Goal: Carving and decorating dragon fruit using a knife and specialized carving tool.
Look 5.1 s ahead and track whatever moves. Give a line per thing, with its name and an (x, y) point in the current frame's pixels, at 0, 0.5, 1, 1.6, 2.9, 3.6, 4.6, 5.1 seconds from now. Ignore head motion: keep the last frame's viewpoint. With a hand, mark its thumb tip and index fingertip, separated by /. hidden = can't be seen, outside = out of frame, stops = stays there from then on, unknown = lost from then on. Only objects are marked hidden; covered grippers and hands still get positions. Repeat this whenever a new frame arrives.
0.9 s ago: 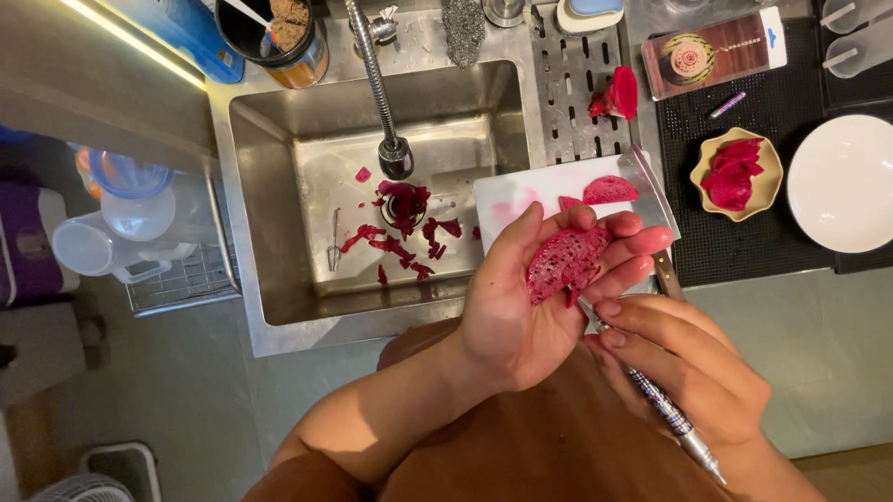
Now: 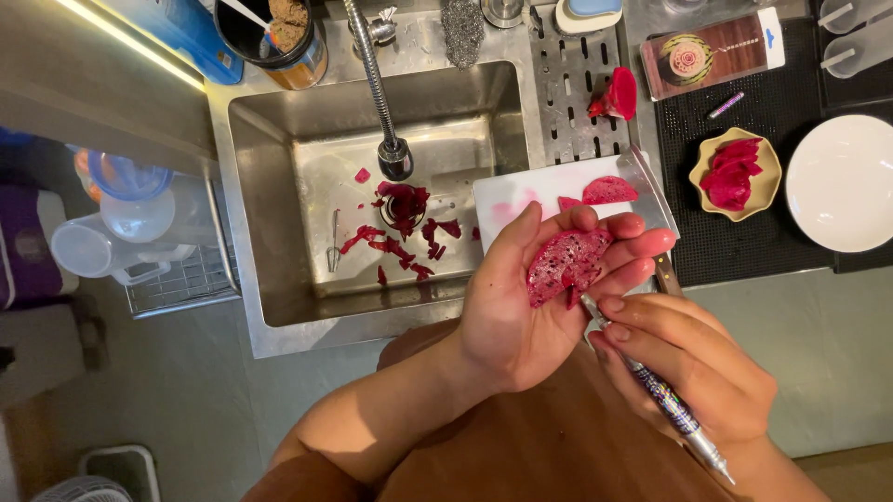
silver pen-shaped carving knife: (659, 392) (658, 389) (660, 385) (665, 390) (665, 383) (669, 383) stops
right hand: (594, 328)/(622, 323) (592, 325)/(623, 320) (595, 327)/(627, 322) (603, 331)/(630, 323) (605, 323)/(635, 316) (609, 324)/(639, 317) (615, 319)/(646, 311) (615, 326)/(645, 319)

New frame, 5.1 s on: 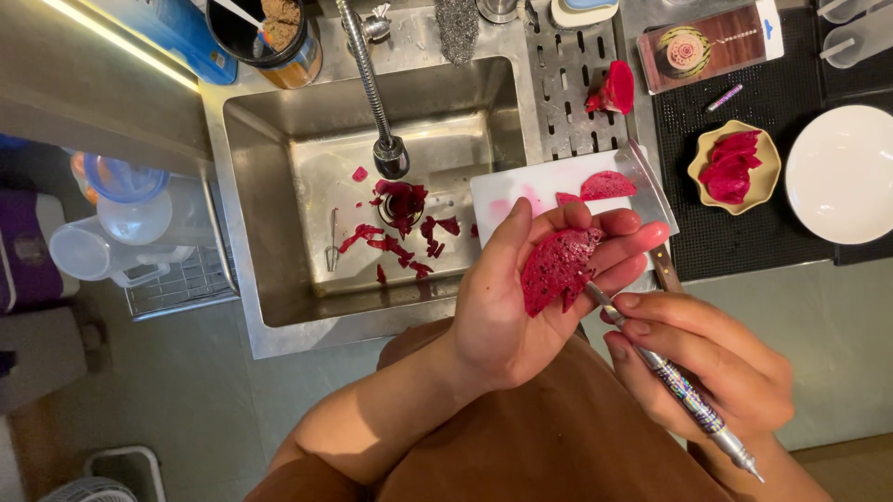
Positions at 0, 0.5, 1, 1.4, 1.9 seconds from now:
red dragon fruit slice: (557, 269) (550, 267) (503, 261) (423, 275) (421, 279)
silver pen-shaped carving knife: (674, 381) (664, 379) (621, 325) (552, 295) (543, 292)
left hand: (513, 198)/(580, 234) (505, 200)/(572, 230) (459, 211)/(527, 198) (370, 240)/(427, 213) (363, 242)/(430, 210)
right hand: (613, 326)/(642, 319) (601, 332)/(629, 323) (561, 288)/(583, 276) (496, 280)/(499, 259) (488, 287)/(488, 267)

